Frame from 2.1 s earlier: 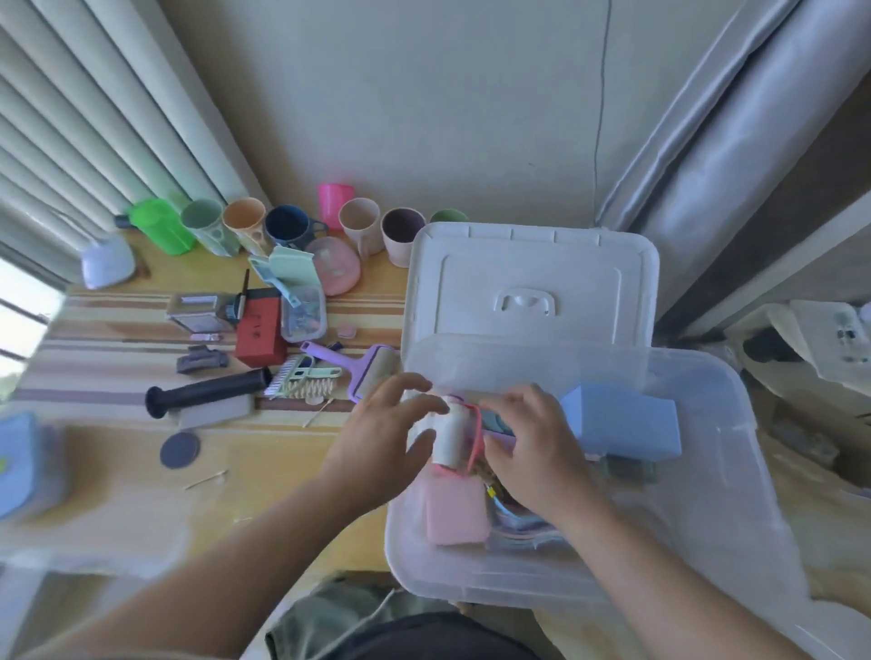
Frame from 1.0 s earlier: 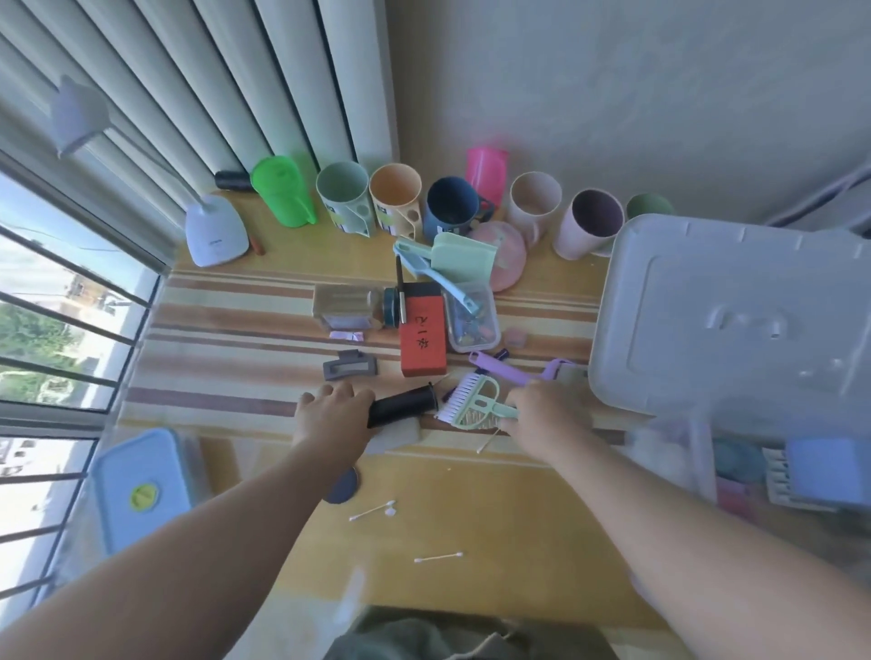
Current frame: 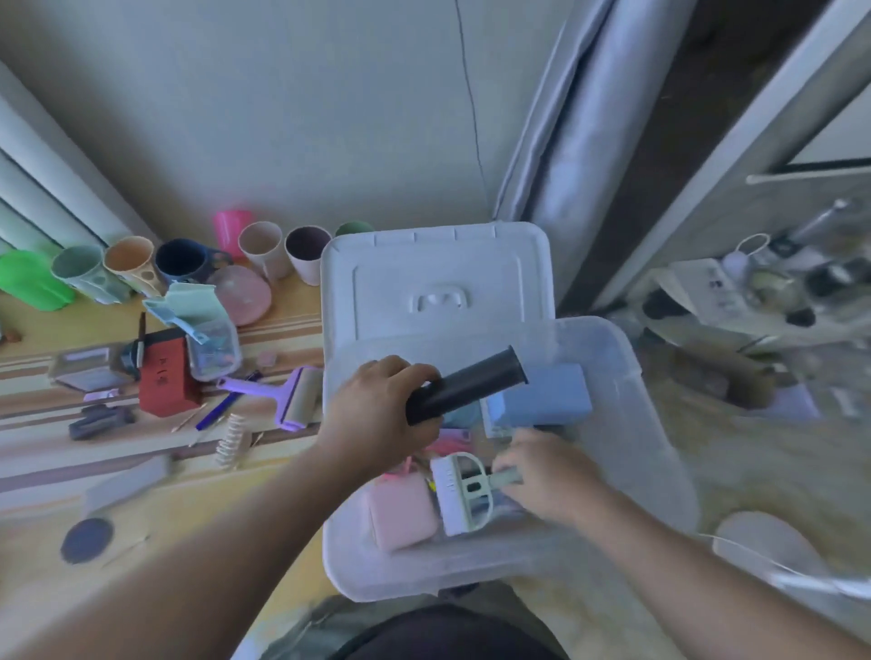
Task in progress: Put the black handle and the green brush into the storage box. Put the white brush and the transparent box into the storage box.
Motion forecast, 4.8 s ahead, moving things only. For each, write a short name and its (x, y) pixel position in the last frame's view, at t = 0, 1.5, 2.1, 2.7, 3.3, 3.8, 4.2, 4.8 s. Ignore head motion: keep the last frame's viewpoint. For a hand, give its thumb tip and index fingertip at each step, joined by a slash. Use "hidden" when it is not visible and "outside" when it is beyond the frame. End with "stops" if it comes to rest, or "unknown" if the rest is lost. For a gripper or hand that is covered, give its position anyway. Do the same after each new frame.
black tube handle: (446, 392) (522, 446) (540, 443) stops
green scrub brush: (467, 491) (419, 515) stops
flat transparent box: (128, 483) (128, 483) (128, 483) (128, 483) (133, 476) (238, 367) (442, 431) (461, 442)
cream hair claw clip: (231, 440) (231, 440) (231, 440) (231, 440) (208, 435) (343, 353) (484, 505) (495, 517)
left hand: (430, 421)/(433, 384) (456, 469)/(468, 439) (387, 435)/(393, 388) (93, 520)/(102, 478) (133, 495)/(140, 455) (236, 403)/(226, 350) (433, 465)/(427, 411) (435, 441)/(463, 432)
right hand: (503, 481)/(495, 473) (558, 452)/(540, 438) (453, 436)/(436, 400) (241, 441)/(210, 423) (214, 438)/(210, 424) (334, 373)/(346, 340) (506, 506)/(492, 492) (485, 453)/(472, 404)

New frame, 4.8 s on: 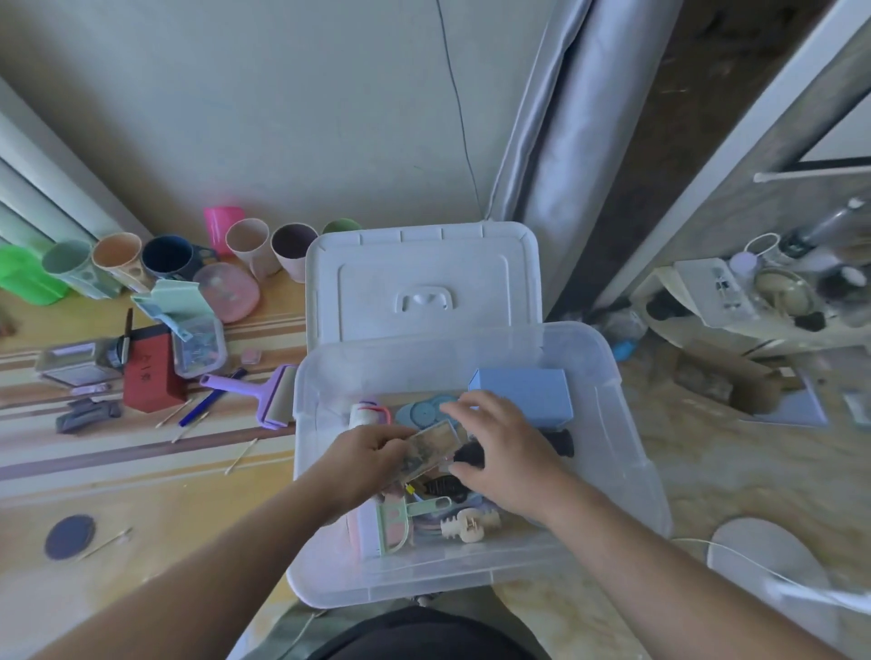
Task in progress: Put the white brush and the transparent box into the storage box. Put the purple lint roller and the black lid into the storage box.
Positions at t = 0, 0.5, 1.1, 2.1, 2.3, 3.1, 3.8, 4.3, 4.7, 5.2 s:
flat transparent box: (429, 449) (426, 449) (487, 433) (409, 412) (422, 410) stops
round black lid: (69, 536) (69, 536) (69, 536) (69, 536) (69, 536) (72, 542) (134, 436) (300, 415) (385, 484) (438, 463)
purple lint roller: (265, 395) (265, 395) (265, 395) (265, 395) (265, 395) (244, 386) (209, 434) (463, 457) (462, 464) (459, 470)
left hand: (401, 448)/(431, 439) (389, 405)/(414, 433) (416, 454)/(417, 433) (392, 484)/(405, 447) (341, 445)/(355, 417) (57, 576)/(78, 519) (131, 459)/(149, 410) (302, 448)/(315, 388) (387, 513)/(411, 460) (435, 490)/(454, 441)
right hand: (453, 461)/(442, 410) (445, 468)/(442, 428) (508, 449)/(506, 420) (438, 416)/(428, 408) (397, 405)/(385, 392) (245, 397)/(244, 385) (168, 405)/(178, 383) (482, 415)/(489, 415) (509, 445)/(498, 454) (460, 462)/(465, 452)

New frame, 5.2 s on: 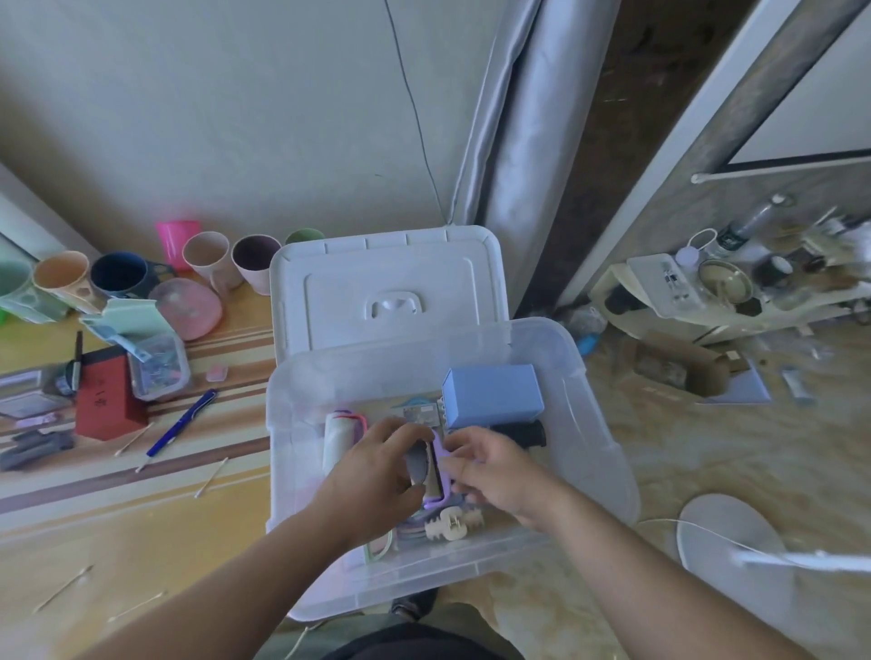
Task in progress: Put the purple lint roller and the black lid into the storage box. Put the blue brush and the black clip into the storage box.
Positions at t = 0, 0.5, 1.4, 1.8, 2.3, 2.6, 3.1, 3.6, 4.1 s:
round black lid: (418, 463) (471, 463) hidden hidden hidden hidden hidden (526, 484) (526, 484)
long blue brush: (116, 339) (116, 339) (116, 339) (116, 339) (114, 338) (125, 339) (110, 341) (309, 377) (421, 453)
thin black and silver clip: (76, 359) (76, 359) (76, 359) (76, 359) (76, 359) (81, 359) (105, 367) (149, 426) (346, 419)
left hand: (416, 490)/(432, 440) (427, 505)/(435, 438) (359, 488)/(368, 453) (124, 455)/(126, 418) (70, 373)/(68, 377) (68, 363)/(60, 368) (74, 369)/(78, 360) (127, 440)/(118, 427) (329, 426)/(341, 424)
right hand: (439, 459)/(443, 450) (462, 497)/(464, 445) (439, 477)/(437, 439) (197, 419)/(186, 402) (111, 358)/(129, 351) (134, 354)/(143, 348) (127, 345)/(127, 348) (348, 382)/(334, 369) (482, 439)/(467, 437)

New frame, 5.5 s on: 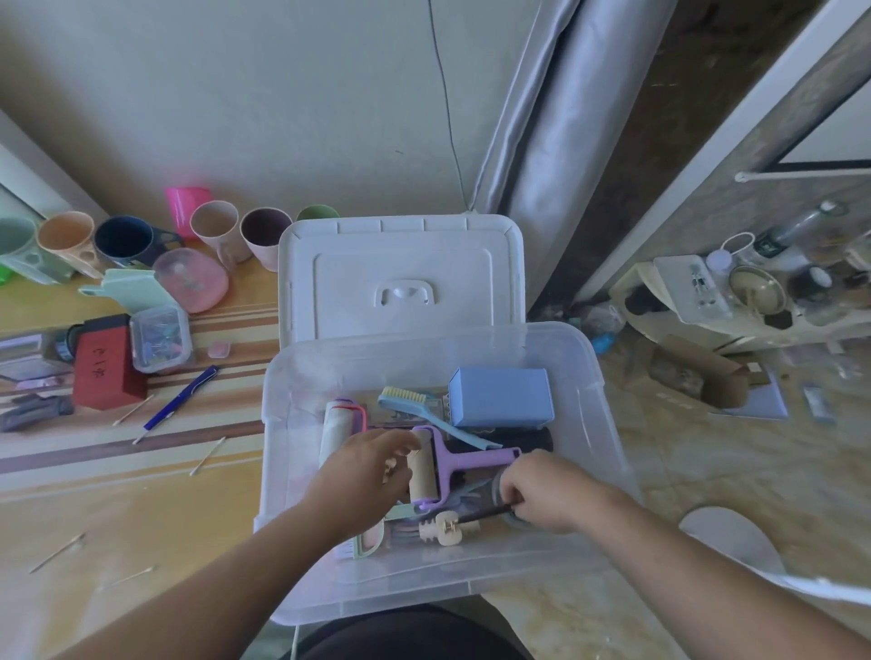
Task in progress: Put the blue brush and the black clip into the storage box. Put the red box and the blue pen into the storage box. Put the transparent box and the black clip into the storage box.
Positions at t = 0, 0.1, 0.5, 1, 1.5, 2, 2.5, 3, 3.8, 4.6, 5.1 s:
thin black and silver clip: (479, 514) (457, 531) (413, 539) (425, 538) (425, 538) (425, 538) (425, 538) (425, 538) (425, 538) hidden hidden
red box with black end: (106, 363) (106, 363) (106, 363) (106, 363) (106, 363) (102, 348) (64, 390) (319, 391) (412, 471) (355, 522) (356, 525)
blue pen: (181, 397) (181, 397) (181, 397) (181, 397) (167, 408) (154, 401) (260, 367) (404, 489) (413, 531) stops
left hand: (403, 469)/(419, 448) (402, 467)/(417, 449) (393, 509)/(407, 487) (213, 420)/(218, 399) (58, 476)/(71, 444) (133, 376)/(83, 329) (88, 438)/(31, 360) (320, 456)/(300, 365) (373, 504)/(404, 411) (335, 469)/(362, 438) (210, 400)/(208, 359)
right hand: (527, 502)/(519, 512) (498, 514)/(489, 528) (452, 514)/(445, 519) (307, 397)/(295, 376) (204, 396)/(190, 391) (178, 407)/(170, 407) (288, 387)/(276, 380) (436, 489)/(430, 489) (424, 504)/(416, 429) (366, 555)/(363, 483) (279, 389)/(278, 352)

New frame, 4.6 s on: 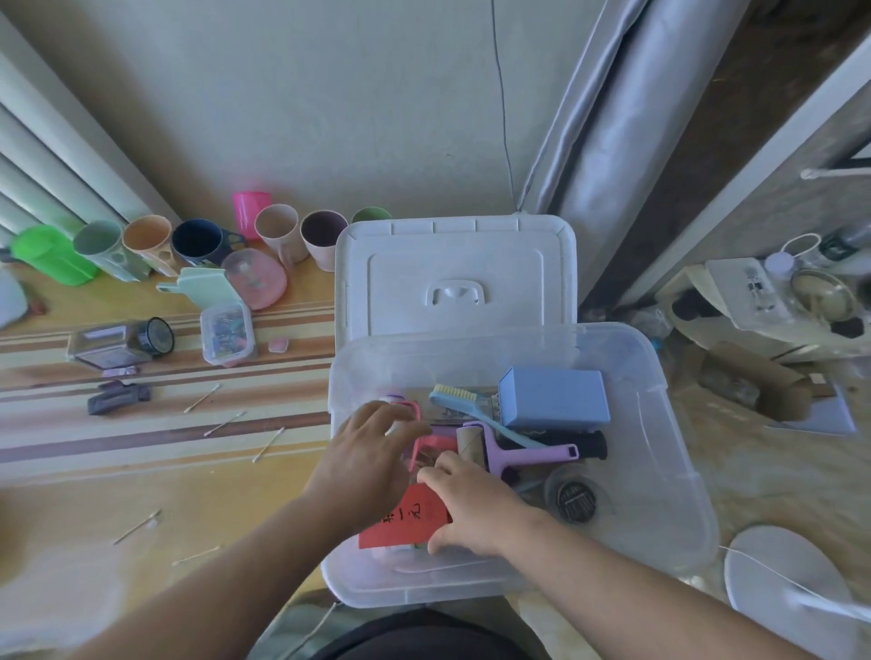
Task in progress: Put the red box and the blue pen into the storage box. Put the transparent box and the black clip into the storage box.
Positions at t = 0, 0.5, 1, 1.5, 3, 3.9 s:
small clear tub of clips: (227, 333) (227, 333) (216, 325) (242, 358) (405, 467) hidden
black hair claw clip: (118, 397) (118, 397) (118, 397) (135, 417) (381, 446) (416, 447)
left hand: (398, 461)/(423, 432) (283, 389)/(280, 351) (103, 417)/(99, 377) (130, 428)/(122, 409) (363, 469)/(386, 420) (416, 462)/(420, 388)
right hand: (423, 547)/(419, 477) (346, 381)/(344, 346) (183, 344)/(213, 293) (236, 388)/(232, 326) (412, 503)/(394, 418) (425, 466)/(423, 446)

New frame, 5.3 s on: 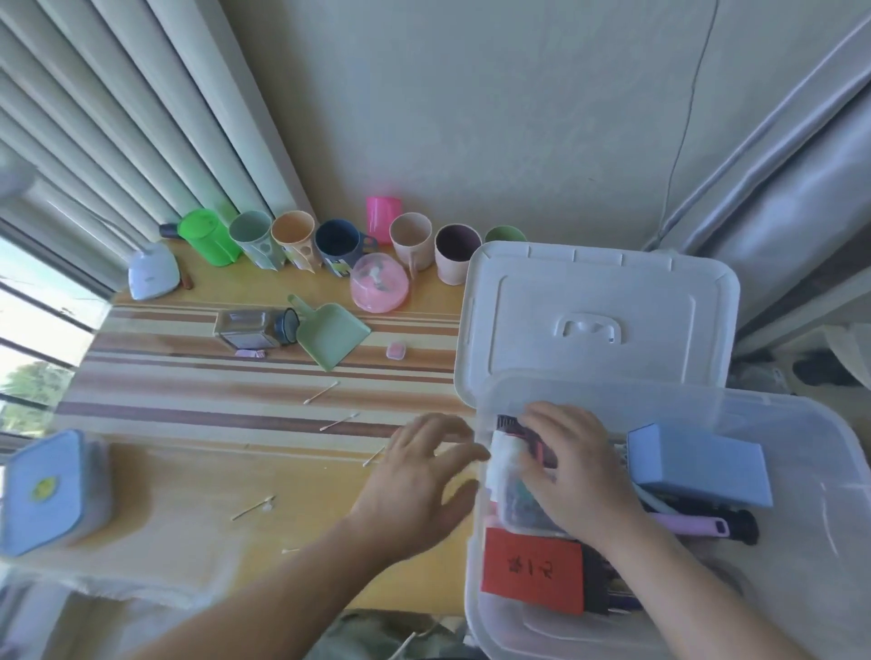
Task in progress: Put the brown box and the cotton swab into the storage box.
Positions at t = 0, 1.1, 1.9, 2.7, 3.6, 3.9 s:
brown jar with dark lid: (256, 328) (255, 342) (374, 372) (625, 535) (549, 440) (538, 443)
cotton swabs: (320, 393) (332, 422) (479, 396) hidden hidden hidden
left hand: (472, 482)/(482, 455) (247, 367)/(243, 332) (366, 413)/(355, 350) (611, 565)/(614, 497) (533, 555)/(551, 514) (533, 540)/(535, 502)
right hand: (528, 443)/(522, 422) (347, 409)/(344, 402) (495, 412)/(500, 416) (689, 545)/(670, 513) (571, 462)/(565, 418) (553, 462)/(548, 420)

